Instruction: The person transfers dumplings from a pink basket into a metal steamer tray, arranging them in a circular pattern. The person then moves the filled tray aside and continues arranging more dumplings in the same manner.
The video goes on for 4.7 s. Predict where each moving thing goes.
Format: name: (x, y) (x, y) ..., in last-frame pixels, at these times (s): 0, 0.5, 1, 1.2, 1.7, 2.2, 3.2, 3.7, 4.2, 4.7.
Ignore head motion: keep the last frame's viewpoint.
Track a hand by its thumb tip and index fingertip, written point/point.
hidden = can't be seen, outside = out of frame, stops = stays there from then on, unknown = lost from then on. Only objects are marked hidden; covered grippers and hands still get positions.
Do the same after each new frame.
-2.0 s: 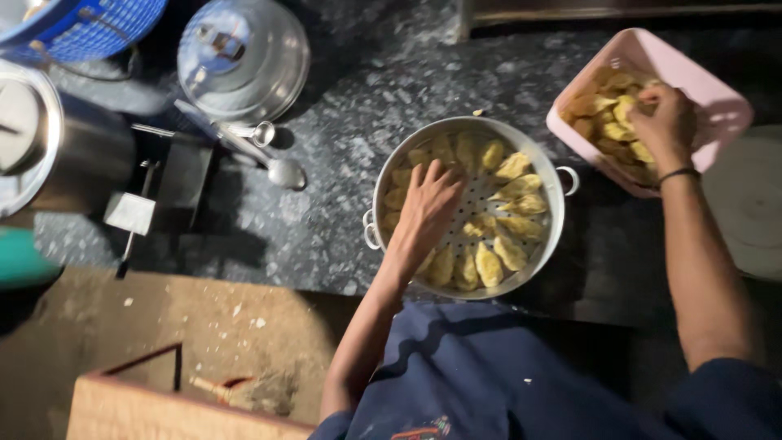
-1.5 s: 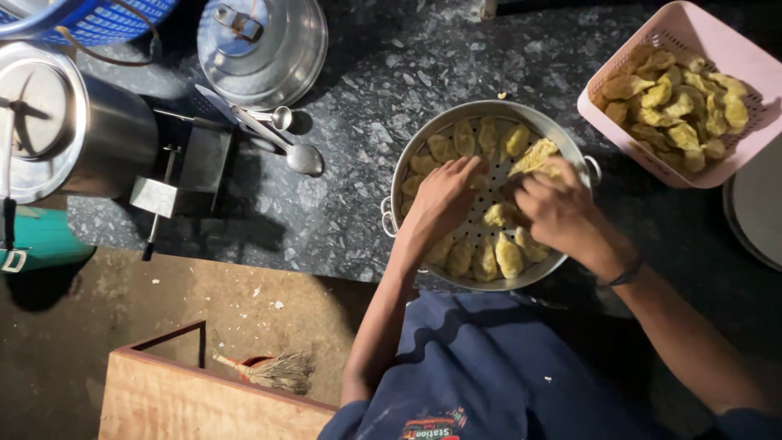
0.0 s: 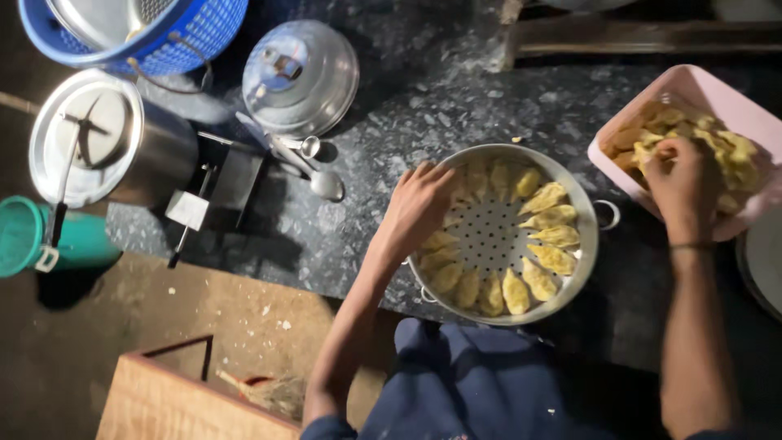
yellow dumpling: (437, 241) (437, 241) (436, 246) (435, 247) (604, 181) (657, 140) stops
yellow dumpling: (437, 259) (437, 259) (437, 259) (437, 259) (437, 259) (437, 259) (444, 235) (697, 125) hidden hidden
left hand: (445, 203)/(454, 182) (406, 258)/(400, 227) (390, 259)/(380, 242) (393, 265)/(384, 244) (406, 279)/(399, 248) (409, 267)/(387, 236) stops
right hand: (652, 158)/(660, 158) (439, 254)/(441, 240) (441, 257)/(448, 237) (435, 254)/(440, 233) (604, 201)/(628, 200) (665, 133)/(670, 129) (436, 244)/(435, 225) (702, 114)/(712, 112) (452, 272)/(432, 258) (469, 285)/(441, 268)

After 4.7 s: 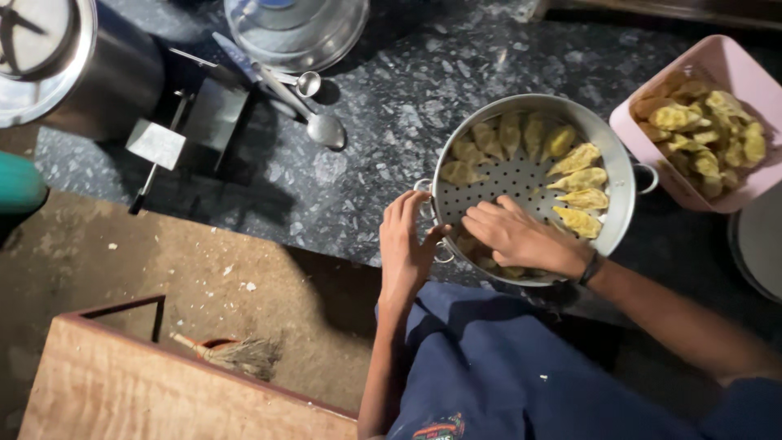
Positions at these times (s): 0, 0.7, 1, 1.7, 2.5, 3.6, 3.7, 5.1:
yellow dumpling: (470, 242) (742, 89) (745, 103) hidden hidden hidden hidden hidden
yellow dumpling: (488, 253) (488, 253) (488, 253) (491, 258) (752, 99) hidden hidden hidden
right hand: (498, 247)/(471, 228) (731, 103)/(755, 90) (722, 135)/(733, 124) (509, 260)/(496, 251) (741, 130)/(772, 116) (478, 197)/(482, 166) (477, 204)/(484, 178) (627, 140)/(644, 129)

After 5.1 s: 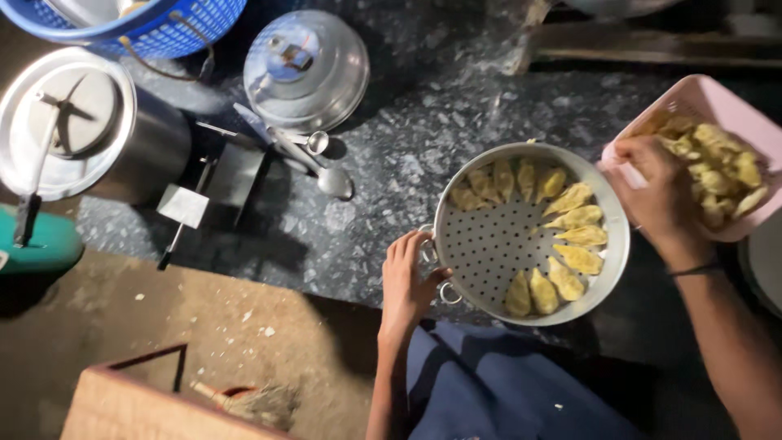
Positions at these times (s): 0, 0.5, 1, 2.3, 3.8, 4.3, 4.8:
yellow dumpling: (483, 186) (483, 186) (483, 186) (483, 186) (483, 186) (475, 181) (452, 217)
right hand: (606, 170)/(620, 159) (481, 205)/(478, 198) (478, 213)/(476, 202) (475, 221)/(476, 209) (487, 191)/(492, 166) (489, 199)/(488, 188) (467, 228)/(453, 211)

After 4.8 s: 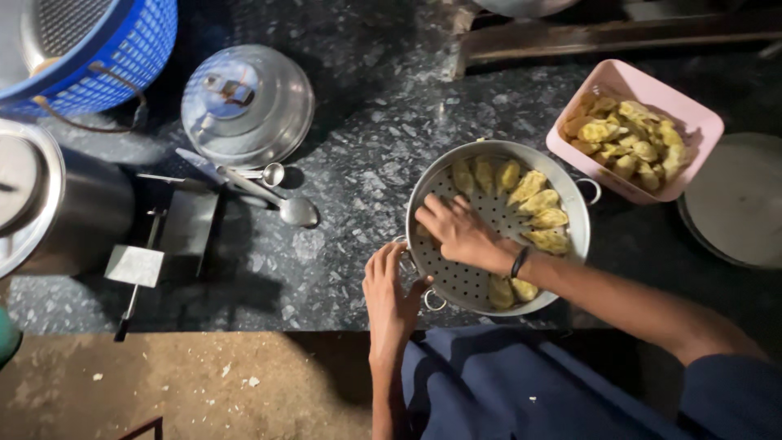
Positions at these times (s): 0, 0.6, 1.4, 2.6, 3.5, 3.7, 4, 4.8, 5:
yellow dumpling: (424, 227) (684, 116) hidden hidden hidden hidden hidden hidden hidden
yellow dumpling: (463, 177) (463, 177) (467, 184) (643, 127) hidden hidden hidden hidden hidden
yellow dumpling: (484, 174) (484, 174) (484, 174) (484, 174) (491, 171) (489, 175) (465, 192) (466, 245) (450, 241)
left hand: (430, 281)/(404, 243) (433, 282)/(406, 246) (435, 283)/(408, 247) (439, 283)/(413, 244) (433, 284)/(410, 248) (434, 286)/(412, 249) stops
right hand: (440, 236)/(424, 222) (663, 126)/(681, 115) (470, 191)/(469, 174) (625, 141)/(642, 125) (488, 182)/(483, 169) (485, 186)/(479, 169) (473, 205)/(463, 180) (521, 250)/(517, 220) (478, 264)/(459, 229)

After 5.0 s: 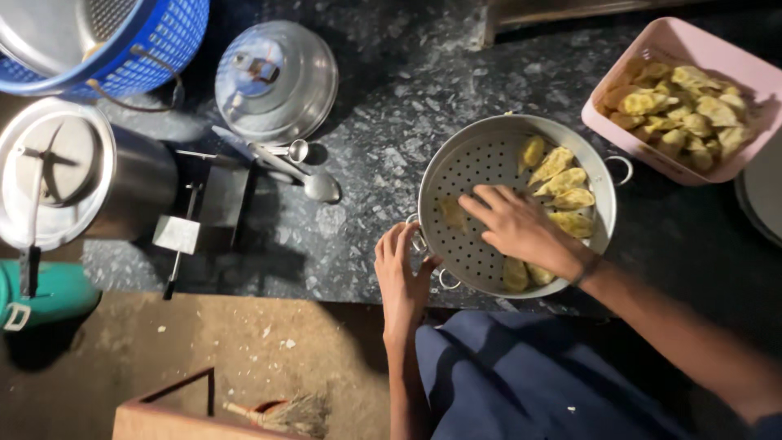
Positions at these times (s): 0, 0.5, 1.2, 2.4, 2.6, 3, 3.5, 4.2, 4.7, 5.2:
yellow dumpling: (453, 213) (476, 223) (733, 92) hidden hidden hidden hidden hidden hidden hidden
yellow dumpling: (514, 274) (514, 274) (516, 277) (516, 276) (525, 269) (634, 178) (719, 109) hidden hidden hidden
dark yellow dumpling: (533, 152) (533, 152) (533, 152) (533, 152) (533, 152) (533, 152) (534, 148) (590, 137) (717, 105) (719, 59)
left hand: (439, 261)/(416, 225) (436, 264)/(413, 228) (511, 272)/(536, 240) (512, 287)/(528, 263) (523, 274)/(540, 256) (637, 179)/(633, 155) (532, 163)/(524, 145) (583, 151)/(571, 126) (549, 158)/(560, 141) (573, 169)/(565, 140)
right hand: (483, 236)/(464, 200) (469, 231)/(459, 217) (699, 136)/(715, 121) (709, 203)/(714, 200) (662, 211)/(667, 199) (631, 187)/(633, 170) (701, 159)/(715, 146) (684, 166)/(690, 150) (680, 113)/(705, 97) (674, 132)/(701, 112)

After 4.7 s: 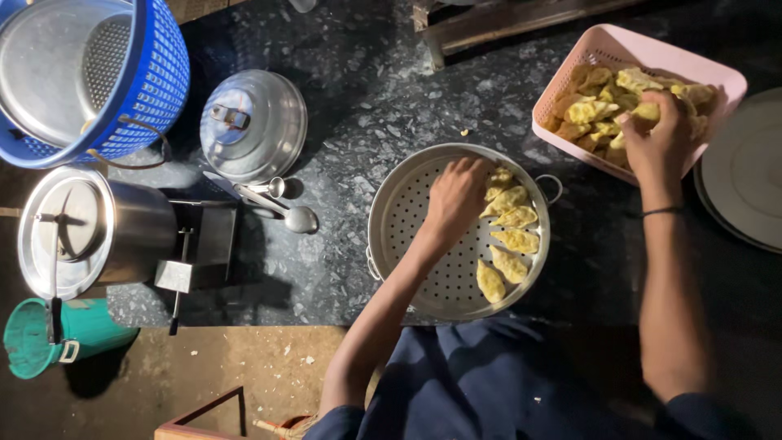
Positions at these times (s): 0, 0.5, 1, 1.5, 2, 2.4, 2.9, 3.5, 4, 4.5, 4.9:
dark yellow dumpling: (644, 112) (611, 78) stops
yellow dumpling: (499, 181) (509, 186) (498, 175) (489, 176) (529, 159) (577, 138) (652, 115) (655, 110) hidden hidden hidden
yellow dumpling: (508, 199) (508, 199) (508, 199) (508, 199) (508, 199) (512, 196) (517, 191) (500, 186) (550, 153) (634, 114) (616, 117)
left hand: (482, 181)/(491, 165) (510, 189)/(498, 162) (505, 184)/(485, 167) (493, 171)/(482, 166) (480, 182)/(467, 167) (559, 164)/(546, 144) (515, 200)/(512, 181) (503, 186)/(493, 175) (542, 161)/(537, 134) (515, 219)/(520, 198) (523, 226)/(518, 211)
right hand: (623, 118)/(647, 100) (610, 142)/(633, 119) (559, 152)/(569, 136) (513, 200)/(504, 192) (539, 185)/(530, 173) (572, 170)/(588, 133) (615, 135)/(632, 121) (625, 144)/(637, 135) (542, 183)/(554, 151) (627, 117)/(648, 92) (615, 162)/(628, 151)

